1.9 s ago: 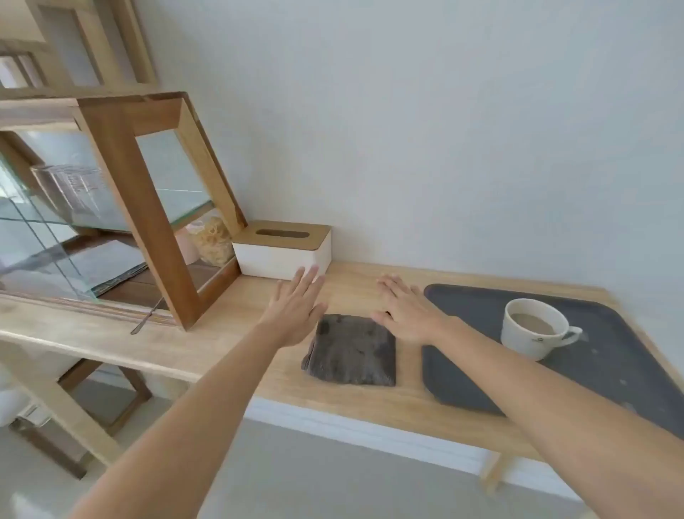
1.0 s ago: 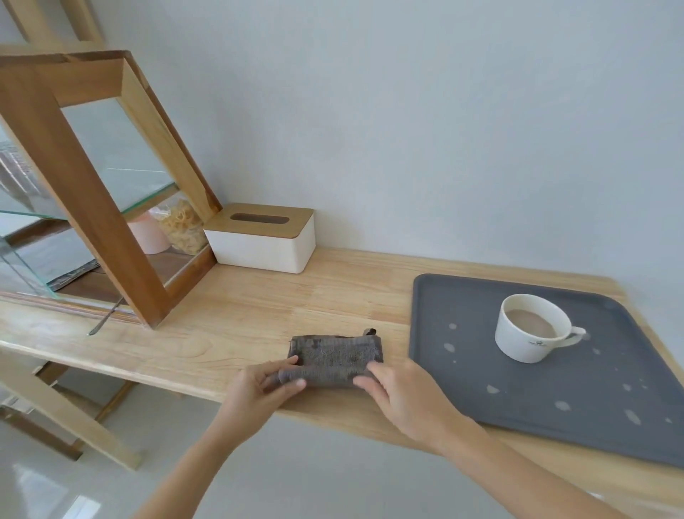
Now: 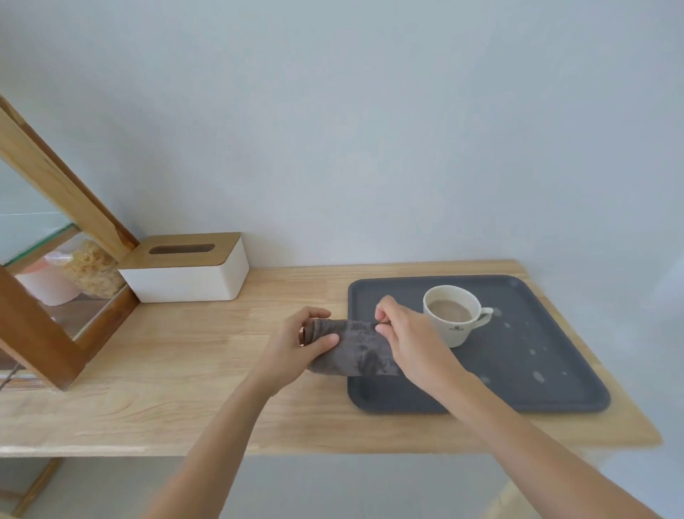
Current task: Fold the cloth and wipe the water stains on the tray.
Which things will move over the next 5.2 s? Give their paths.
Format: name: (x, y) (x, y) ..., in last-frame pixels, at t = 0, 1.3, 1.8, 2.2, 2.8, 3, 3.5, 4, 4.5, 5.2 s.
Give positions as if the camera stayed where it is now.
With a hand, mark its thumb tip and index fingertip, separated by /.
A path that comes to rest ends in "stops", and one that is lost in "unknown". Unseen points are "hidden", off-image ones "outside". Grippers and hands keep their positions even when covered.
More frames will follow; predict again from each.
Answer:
dark gray cloth: (354, 349) (371, 303) (368, 308) (373, 331) (480, 379) (499, 375) (545, 375) (565, 361) (526, 304) (561, 338)
left hand: (336, 337)/(332, 318) (390, 310)/(390, 296) (387, 316)/(384, 305) (391, 342)/(385, 331) (503, 402)/(494, 392) (469, 363)/(470, 332) (382, 351)/(354, 331) (387, 354)/(357, 331) (383, 351)/(357, 330) (398, 351)/(368, 317)
right hand: (381, 320)/(384, 323) (573, 373)/(576, 346) (577, 377)/(576, 348) (575, 377)/(575, 347) (573, 373)/(574, 346) (557, 352)/(544, 324) (510, 377)/(488, 360) (529, 356)/(509, 336) (495, 299)/(485, 289) (493, 329)/(493, 292)

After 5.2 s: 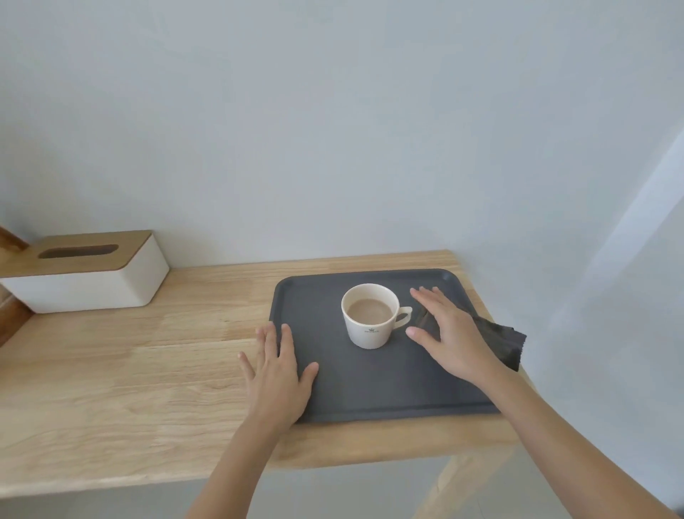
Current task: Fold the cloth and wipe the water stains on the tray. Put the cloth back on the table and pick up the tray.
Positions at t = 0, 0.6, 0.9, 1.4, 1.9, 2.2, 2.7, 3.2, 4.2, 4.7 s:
dark gray cloth: (473, 339) (473, 339) (473, 339) (473, 339) (428, 302) (371, 352) (363, 330) (426, 317) (388, 361) (232, 343)
white cup of coffee: (370, 316) (349, 304) (309, 284) (295, 281) stops
left hand: (313, 357)/(284, 321) (355, 323)/(336, 290) (313, 300)/(300, 271) (298, 304)/(286, 272) (288, 349)/(276, 324) (289, 347)/(279, 324) (289, 348)/(278, 324) (288, 347)/(277, 324) (372, 360)/(371, 336) (208, 316)/(211, 311)
right hand: (409, 329)/(412, 290) (367, 321)/(361, 288) (322, 300)/(319, 272) (325, 303)/(325, 257) (408, 307)/(404, 279) (356, 366)/(336, 336) (349, 338)/(337, 310) (406, 323)/(403, 294) (419, 354)/(419, 350) (255, 317)/(264, 312)

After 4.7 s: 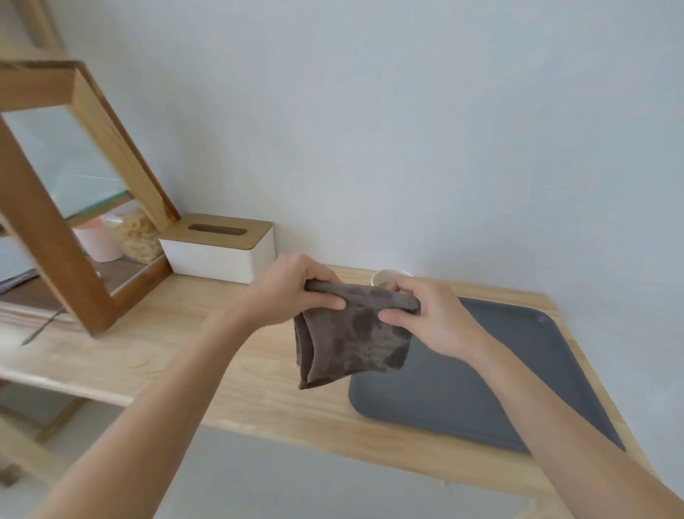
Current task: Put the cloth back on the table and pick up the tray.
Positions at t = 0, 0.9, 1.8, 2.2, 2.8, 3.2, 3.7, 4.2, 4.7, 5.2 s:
dark gray cloth: (354, 331) (289, 369) (273, 366) (273, 366) (273, 366) (273, 366) (273, 366) hidden hidden hidden
white cup of coffee: (391, 280) (391, 280) (428, 308) (465, 333) (461, 337) (462, 339) (559, 358) outside hidden hidden
gray plastic tray: (476, 369) (476, 369) (476, 369) (476, 369) (468, 366) (470, 372) (546, 399) outside hidden hidden
left hand: (344, 302)/(345, 299) (295, 365)/(289, 322) (430, 327)/(415, 292) (471, 356)/(448, 315) (385, 336)/(371, 315) (384, 333)/(370, 318) (464, 331)/(452, 304) outside outside outside
right hand: (379, 313)/(388, 310) (324, 363)/(328, 330) (450, 325)/(444, 301) (492, 351)/(485, 325) (566, 383)/(565, 362) (586, 384)/(579, 360) outside outside unknown

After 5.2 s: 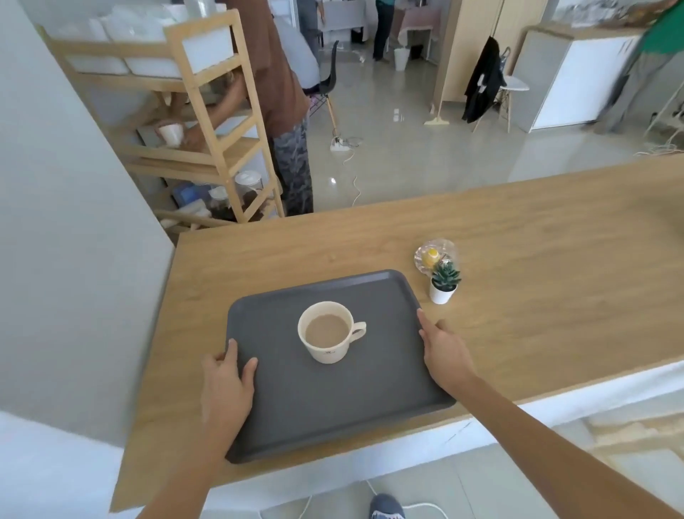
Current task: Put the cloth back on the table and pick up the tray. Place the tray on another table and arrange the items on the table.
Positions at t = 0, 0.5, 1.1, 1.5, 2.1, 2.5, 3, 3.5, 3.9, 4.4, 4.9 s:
white cup of coffee: (326, 332) (323, 292) (327, 283) stops
gray plastic tray: (332, 361) (327, 313) (330, 305) stops
small succulent in white pot: (444, 284) (444, 284) (444, 284) (444, 284) (444, 284) (444, 283) (373, 219) (212, 225) (188, 226) stops
left hand: (252, 359)/(231, 340) (260, 315)/(241, 302) (268, 304)/(249, 292) (268, 305)/(249, 290) (358, 305)/(353, 287) (436, 278)/(431, 269) (367, 218)/(362, 205) (201, 224)/(199, 218) (170, 220)/(180, 219) (232, 193)/(218, 193) (424, 228)/(416, 226)
right hand: (424, 331)/(421, 309) (416, 305)/(404, 274) (415, 298)/(407, 265) (415, 304)/(408, 267) (467, 321)/(459, 312) (460, 279)/(455, 267) (387, 215)/(375, 206) (220, 218)/(209, 215) (191, 221)/(195, 222) (260, 190)/(262, 191) (462, 224)/(458, 223)

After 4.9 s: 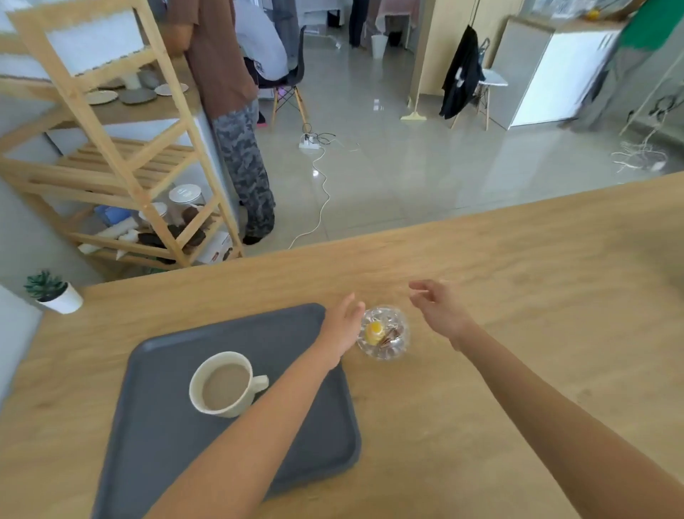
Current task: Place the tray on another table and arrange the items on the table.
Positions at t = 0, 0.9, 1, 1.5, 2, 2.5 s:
glass dish with snacks: (382, 333) (375, 318) (361, 303) (143, 302) (63, 347) (67, 340)
left hand: (362, 301)/(355, 291) (374, 299)/(363, 284) (360, 285)/(350, 269) (118, 290)/(113, 275) (29, 338)/(27, 330) (38, 334)/(29, 329)
right hand: (411, 295)/(408, 289) (395, 314)/(394, 297) (382, 300)/(381, 283) (154, 290)/(154, 276) (64, 334)/(68, 324) (66, 327)/(70, 314)

